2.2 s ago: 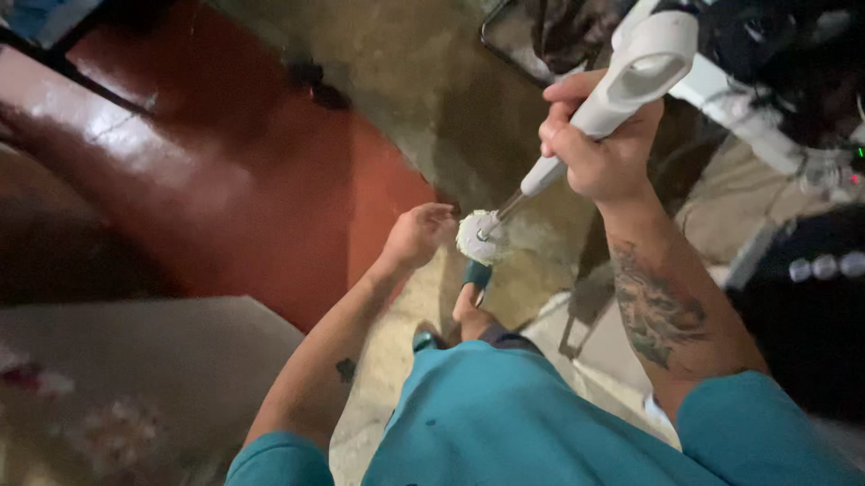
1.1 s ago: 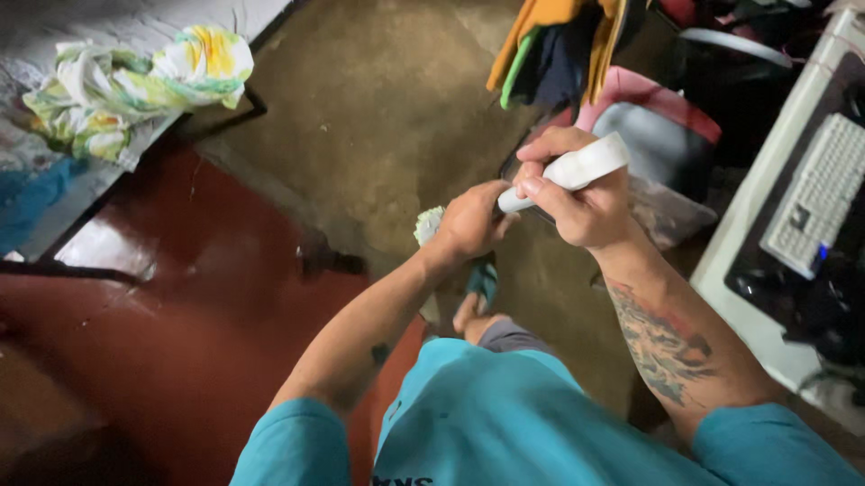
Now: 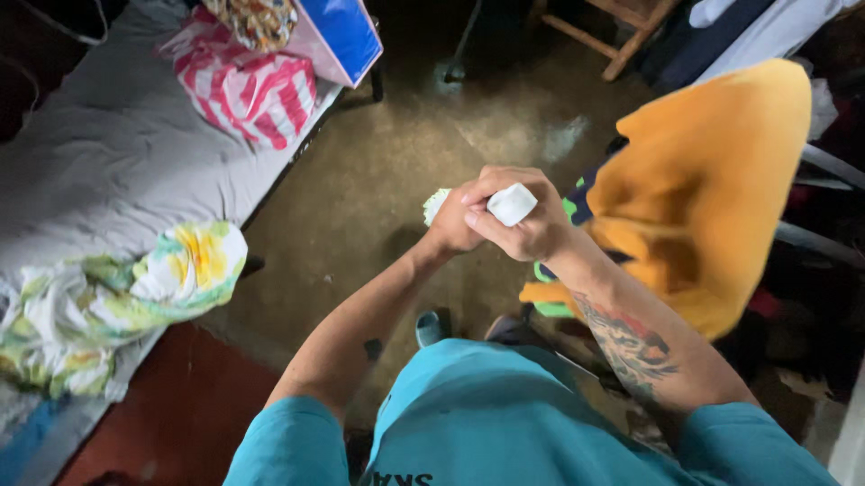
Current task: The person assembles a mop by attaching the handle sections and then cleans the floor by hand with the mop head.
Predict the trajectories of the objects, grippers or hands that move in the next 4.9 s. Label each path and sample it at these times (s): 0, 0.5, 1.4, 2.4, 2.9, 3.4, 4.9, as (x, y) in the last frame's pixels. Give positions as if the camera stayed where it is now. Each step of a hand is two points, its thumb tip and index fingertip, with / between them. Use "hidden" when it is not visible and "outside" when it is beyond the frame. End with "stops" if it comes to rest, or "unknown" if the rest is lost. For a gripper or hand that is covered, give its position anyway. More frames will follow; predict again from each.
white-handled spin mop with round green-white head: (495, 205) (478, 26) outside outside outside outside outside
left hand: (505, 219)/(513, 196) (488, 56)/(494, 31) outside outside outside outside outside
right hand: (470, 214)/(471, 205) (460, 8)/outside outside outside outside outside outside

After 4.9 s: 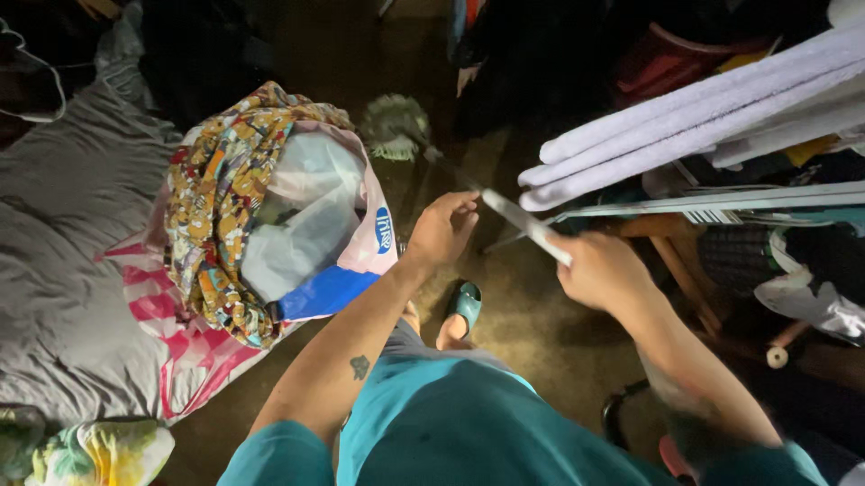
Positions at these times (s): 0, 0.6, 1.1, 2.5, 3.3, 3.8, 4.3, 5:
white-handled spin mop with round green-white head: (489, 197) (375, 114) outside outside outside outside outside (331, 77)
left hand: (475, 216)/(477, 193) (382, 155)/(380, 129) (318, 85)/(310, 63) (313, 20)/(308, 8) (310, 12)/outside (302, 21)/(296, 7) (304, 23)/(300, 8) (306, 91)/(298, 67)
right hand: (565, 266)/(547, 239) (433, 182)/(427, 159) (347, 42)/(351, 33) outside outside outside outside (401, 120)/(398, 111)

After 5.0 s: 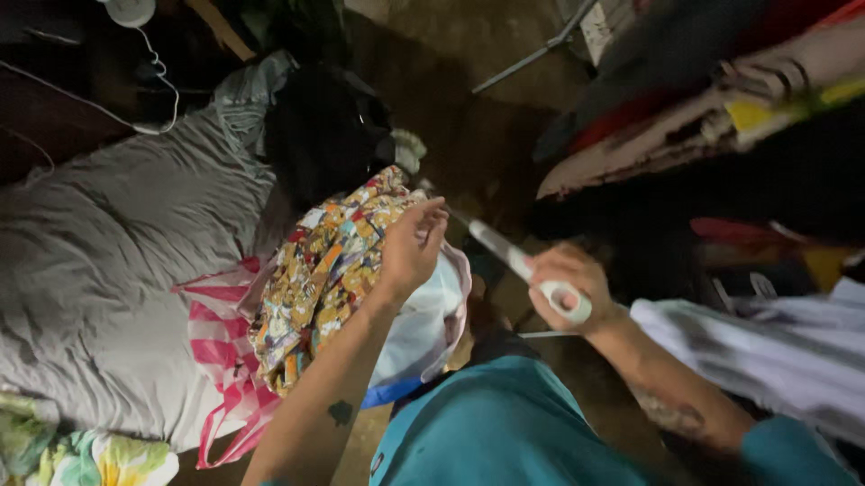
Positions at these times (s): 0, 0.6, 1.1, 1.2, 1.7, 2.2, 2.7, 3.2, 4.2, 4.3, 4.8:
white-handled spin mop with round green-white head: (476, 228) (466, 248) outside outside (585, 391) outside (656, 426) outside outside (586, 432) (623, 321)
left hand: (442, 224)/(440, 201) (464, 324)/(467, 305) outside outside (528, 444)/(536, 398) outside (567, 454)/(591, 410) outside outside (589, 462)/(589, 460) (559, 381)/(573, 336)
right hand: (532, 286)/(534, 280) (500, 291)/(504, 281) outside outside (565, 442)/(571, 438) outside (611, 463)/(619, 464) outside outside outside (603, 378)/(624, 372)

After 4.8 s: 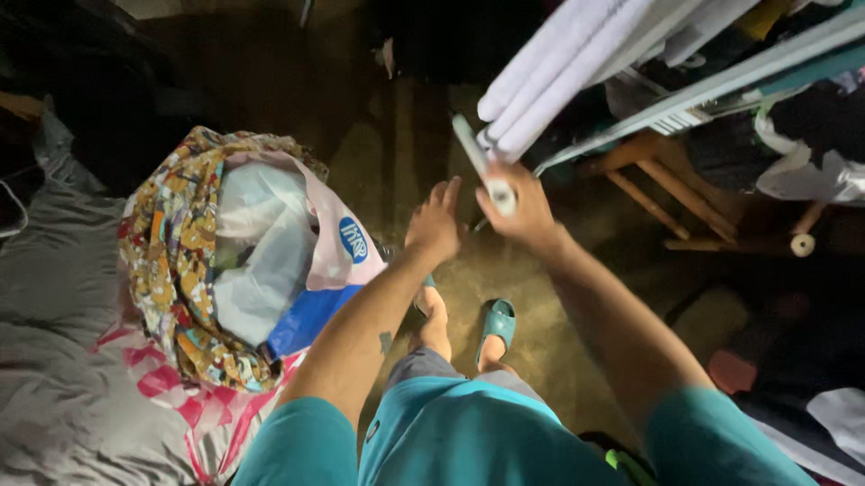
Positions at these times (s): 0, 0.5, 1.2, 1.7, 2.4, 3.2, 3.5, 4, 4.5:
white-handled spin mop with round green-white head: (459, 124) (492, 203) (457, 218) (381, 91) (541, 353) (521, 358) (574, 394) (528, 309) (515, 331)
left hand: (464, 228)/(452, 177) (529, 253)/(525, 252) (509, 287)/(507, 265) (402, 188)/(390, 141) (584, 368)/(588, 357) (553, 359)/(547, 355) (588, 409)/(588, 407) (475, 365)/(459, 317) (457, 386)/(456, 339)
right hand: (479, 193)/(490, 173) (519, 276)/(520, 269) (505, 293)/(509, 279) (412, 162)/(409, 142) (628, 441)/(629, 429) (574, 438)/(579, 438) outside (517, 363)/(525, 363) (494, 372)/(500, 384)

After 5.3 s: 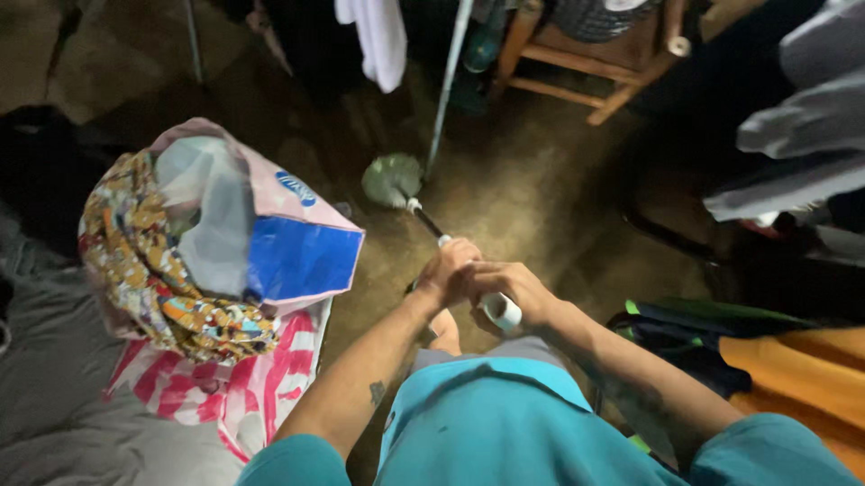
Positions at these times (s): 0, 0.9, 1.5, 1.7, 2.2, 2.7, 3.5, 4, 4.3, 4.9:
white-handled spin mop with round green-white head: (445, 242) (603, 273) (638, 270) (630, 287) (648, 213) (659, 247) (659, 390) (637, 309) (634, 350) outside
left hand: (483, 271)/(479, 262) (564, 328)/(580, 283) (632, 323)/(639, 318) (623, 331)/(624, 330) (616, 281)/(634, 255) (638, 291)/(645, 283) (656, 451)/(660, 446) (611, 357)/(639, 331) (601, 379)/(622, 372) outside
right hand: (480, 313)/(481, 305) (604, 332)/(613, 336) (635, 346)/(651, 343) (641, 350)/(652, 353) (649, 271)/(653, 263) (644, 301)/(662, 294) outside/(718, 481) (630, 365)/(643, 354) (622, 413)/(636, 403) outside

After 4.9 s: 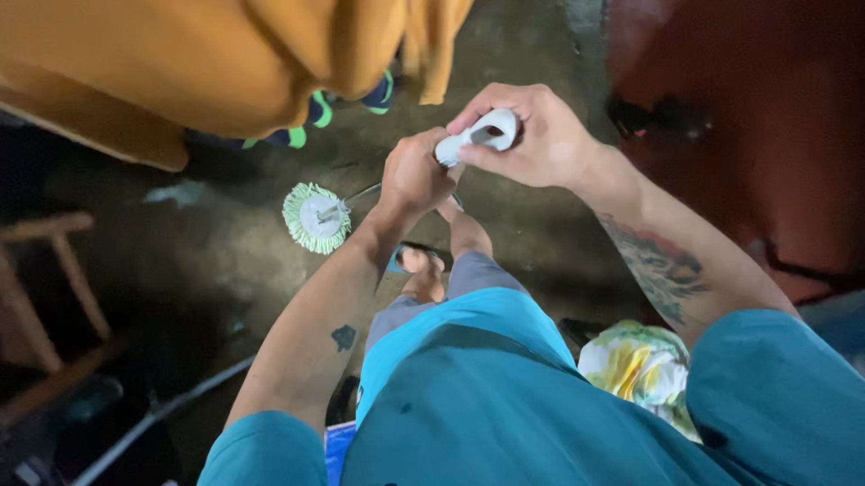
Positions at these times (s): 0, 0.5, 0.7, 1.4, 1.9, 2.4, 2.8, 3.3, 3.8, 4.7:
white-handled spin mop with round green-white head: (387, 184) (328, 227) (270, 255) (335, 267) (357, 365) (422, 372) (458, 409) (453, 355) (474, 211) (174, 390)
left hand: (458, 166)/(458, 146) (396, 202)/(388, 193) (334, 230)/(315, 218) (385, 192)/(379, 190) (390, 303)/(383, 305) (432, 272)/(425, 280) (467, 329)/(460, 333) (447, 271)/(443, 265) (521, 133)/(514, 129) (338, 321)/(302, 353)
right hand: (464, 156)/(461, 137) (387, 202)/(385, 200) (321, 221)/(318, 221) (382, 223)/(362, 220) (399, 334)/(387, 336) (453, 342)/(436, 344) (494, 366)/(480, 382) (499, 310)/(488, 328) (578, 183)/(575, 180) (228, 353)/(212, 367)

